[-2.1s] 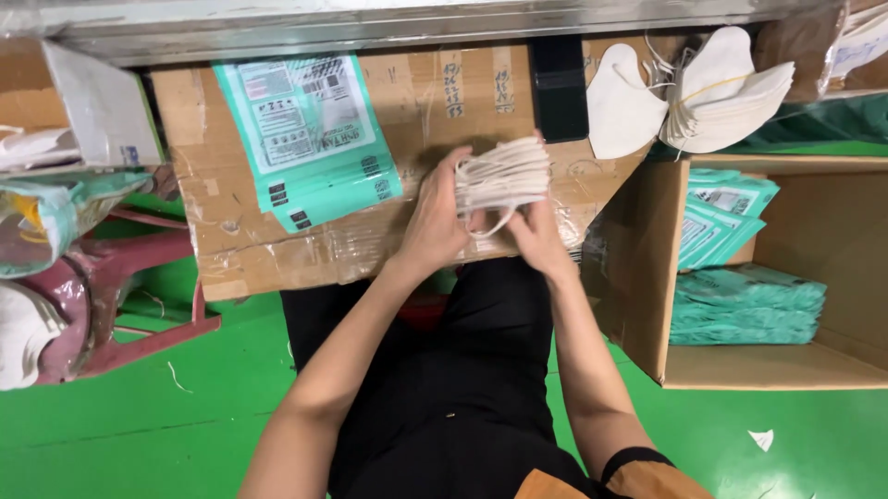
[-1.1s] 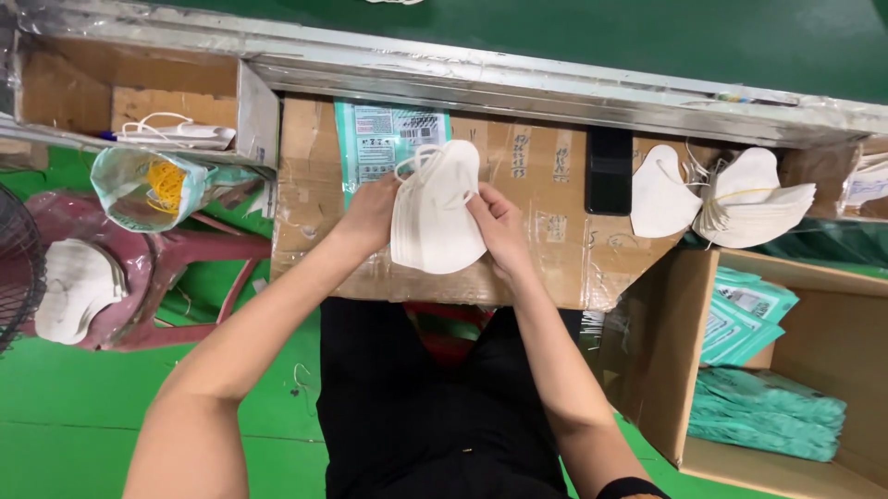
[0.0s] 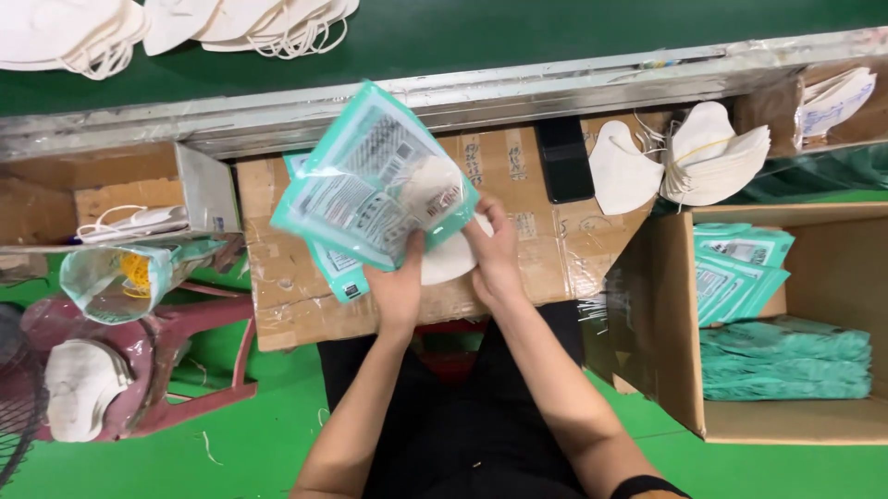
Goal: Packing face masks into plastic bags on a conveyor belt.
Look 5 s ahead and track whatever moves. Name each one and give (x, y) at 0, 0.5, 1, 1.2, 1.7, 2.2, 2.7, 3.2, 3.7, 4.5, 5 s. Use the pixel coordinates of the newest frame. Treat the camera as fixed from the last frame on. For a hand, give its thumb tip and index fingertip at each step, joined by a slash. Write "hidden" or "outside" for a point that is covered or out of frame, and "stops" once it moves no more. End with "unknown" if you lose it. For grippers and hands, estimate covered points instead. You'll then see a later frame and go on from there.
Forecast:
stack of white masks: (441, 222) (435, 242) (460, 288) (462, 296) (477, 276) hidden hidden hidden hidden hidden hidden
teal plastic mask bag: (375, 177) (430, 231) (471, 261) (480, 273) (479, 250) (695, 27) (695, 27) (695, 27) hidden hidden hidden
stack of white masks: (250, 21) (250, 21) (250, 21) (250, 21) (250, 21) outside (507, 211) (508, 236) (484, 231) (433, 246) (430, 227)
teal plastic mask bag: (333, 261) (333, 261) (333, 261) (333, 261) (333, 261) (333, 261) (333, 261) (333, 261) (335, 226) (384, 188) (380, 198)
left hand: (415, 233)/(396, 216) (471, 294)/(472, 274) (408, 250)/(405, 237) (420, 256)/(413, 258) (458, 239)/(453, 231) (294, 17)/outside (497, 260)/(449, 161) (502, 256)/(484, 199) (368, 278)/(376, 258) (399, 267)/(381, 254) (418, 257)/(403, 242)
right hand: (454, 222)/(461, 203) (472, 252)/(473, 237) (529, 228)/(531, 216) (532, 227)/(529, 230) (499, 237)/(505, 229) (498, 139)/(500, 100) (512, 242)/(533, 188) (523, 253)/(533, 218) (513, 223)/(516, 203) (449, 239)/(453, 230) (453, 257)/(445, 251)

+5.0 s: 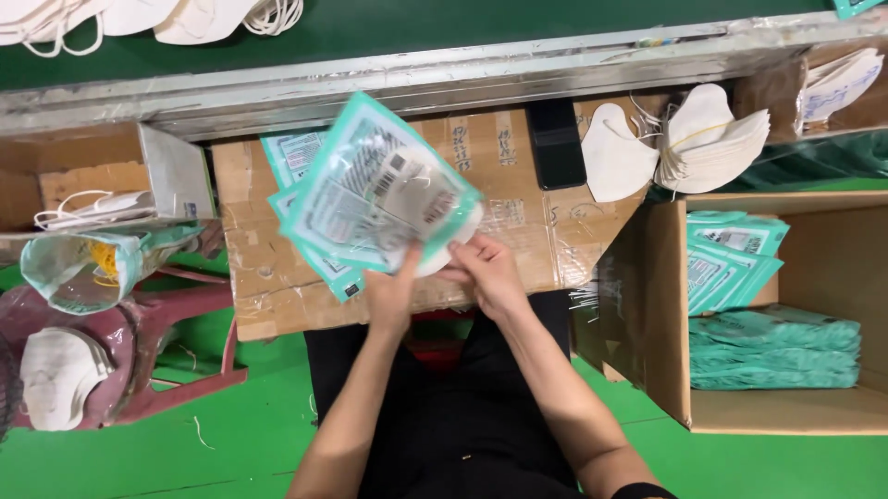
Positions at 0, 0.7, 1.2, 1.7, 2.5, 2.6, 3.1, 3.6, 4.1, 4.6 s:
stack of white masks: (430, 219) (476, 267) (456, 286) hidden hidden hidden hidden hidden hidden hidden
teal plastic mask bag: (377, 187) (459, 249) (465, 274) outside outside outside outside hidden hidden hidden
stack of white masks: (201, 17) (201, 17) (201, 17) outside (485, 202) (491, 218) (492, 221) (410, 257) (432, 233) (416, 208)
teal plastic mask bag: (322, 256) (322, 256) (322, 256) (322, 256) (322, 256) (322, 256) (322, 256) (307, 203) (345, 175) (333, 170)
left hand: (416, 248)/(402, 231) (405, 240)/(401, 226) (422, 247)/(420, 237) (319, 17)/outside (482, 262)/(444, 163) (492, 266)/(453, 172) (472, 250)/(448, 200) (381, 250)/(383, 237) (411, 253)/(403, 240) (404, 235)/(397, 223)
right hand: (453, 248)/(445, 242) (521, 225)/(539, 199) (505, 223)/(505, 224) (551, 44)/outside (489, 247)/(510, 185) (490, 250)/(524, 179) (516, 236)/(520, 206) (428, 236)/(429, 218) (443, 219)/(450, 205) (442, 245)/(434, 234)

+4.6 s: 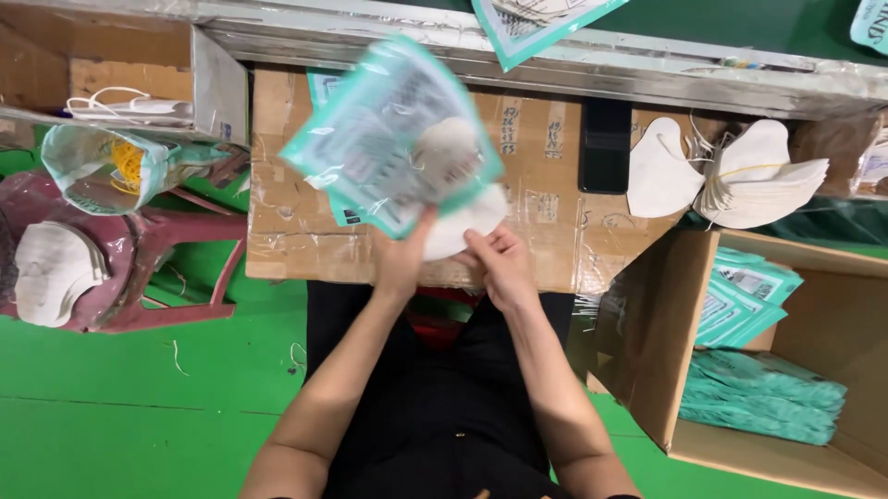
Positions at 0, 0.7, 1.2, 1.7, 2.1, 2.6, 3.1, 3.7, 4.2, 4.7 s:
stack of white masks: (458, 191) (465, 246) (472, 301) (485, 269) hidden hidden hidden hidden hidden hidden
teal plastic mask bag: (395, 136) (498, 225) (490, 281) (496, 257) (822, 18) (822, 18) (822, 18) (822, 18) hidden hidden
pile of teal plastic bags: (337, 146) (337, 146) (337, 146) (337, 146) (378, 142) (373, 141) (377, 143) (378, 119) (379, 133) (379, 133)
teal plastic mask bag: (354, 147) (354, 147) (354, 147) (354, 147) (379, 132) (374, 132) (375, 134) (378, 112) (382, 122) (382, 122)
left hand: (437, 215)/(431, 201) (447, 241)/(442, 225) (450, 253)/(446, 248) (452, 246)/(444, 222) (346, 181)/(308, 145) (344, 180)/(319, 147) (353, 182)/(321, 147) (349, 134)/(323, 109) (352, 35)/outside outside
right hand: (470, 233)/(464, 221) (550, 229)/(569, 202) (555, 230)/(557, 224) (530, 229)/(537, 227) (585, 106)/(596, 78) (421, 196)/(443, 149) (422, 188)/(443, 142) (422, 129)/(441, 96) (457, 142)/(467, 118) (580, 129)/(625, 69)

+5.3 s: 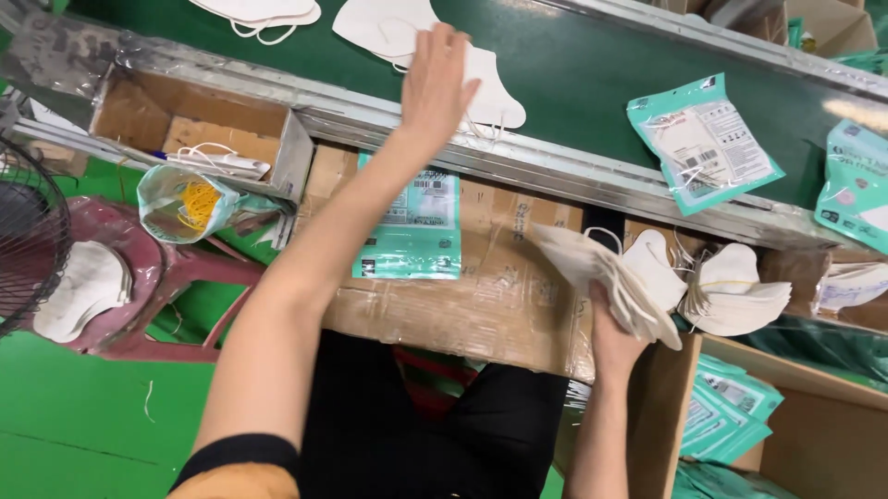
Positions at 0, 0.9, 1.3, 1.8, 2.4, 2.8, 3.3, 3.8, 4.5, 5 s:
stack of white masks: (610, 281) (580, 306) (628, 309) (568, 317) (578, 300) (462, 274) (488, 302) (527, 283) (521, 327) (516, 365)
small bunch of white masks: (423, 53) (443, 41) hidden hidden hidden hidden hidden hidden hidden hidden
teal plastic mask bag: (413, 216) (413, 216) (413, 216) (413, 216) (413, 216) (418, 219) (485, 228) (489, 236) (555, 329) (530, 354)
left hand: (477, 86)/(469, 44) (459, 75)/(464, 66) (574, 303)/(592, 257) (543, 350)/(542, 266) (475, 285)/(485, 270) (426, 248)/(428, 245) (477, 292)/(480, 286) (498, 290)/(484, 268) (527, 313)/(533, 298) (497, 311)/(488, 308)
right hand: (593, 286)/(615, 272) (571, 311)/(582, 302) (588, 319)/(628, 299) (548, 335)/(612, 291) (590, 313)/(603, 295) (485, 267)/(488, 254) (501, 288)/(514, 280) (532, 307)/(542, 289) (559, 332)/(577, 318) (582, 326)/(580, 320)

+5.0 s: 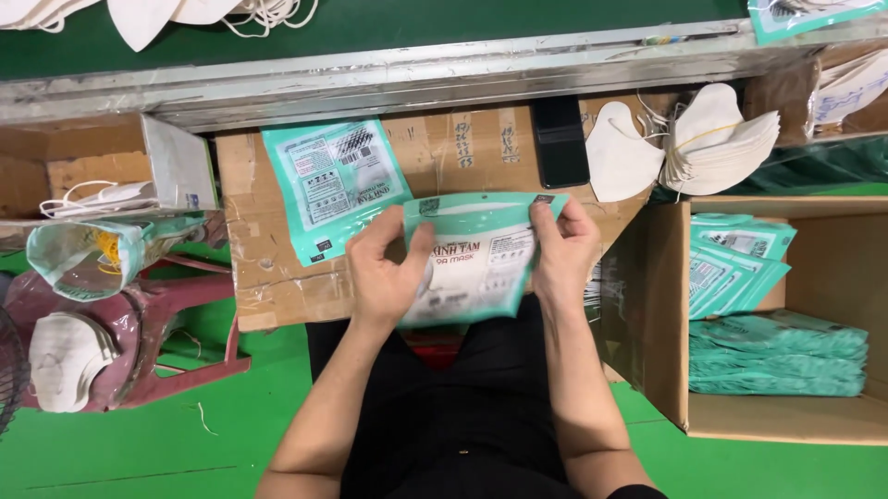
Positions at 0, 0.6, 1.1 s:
teal plastic mask bag: (475, 258) (470, 254) (493, 196)
left hand: (424, 227)/(414, 228) (432, 234)/(430, 225) (440, 167)/(419, 138)
right hand: (535, 205)/(532, 200) (508, 220)/(511, 219) (515, 165)/(525, 157)

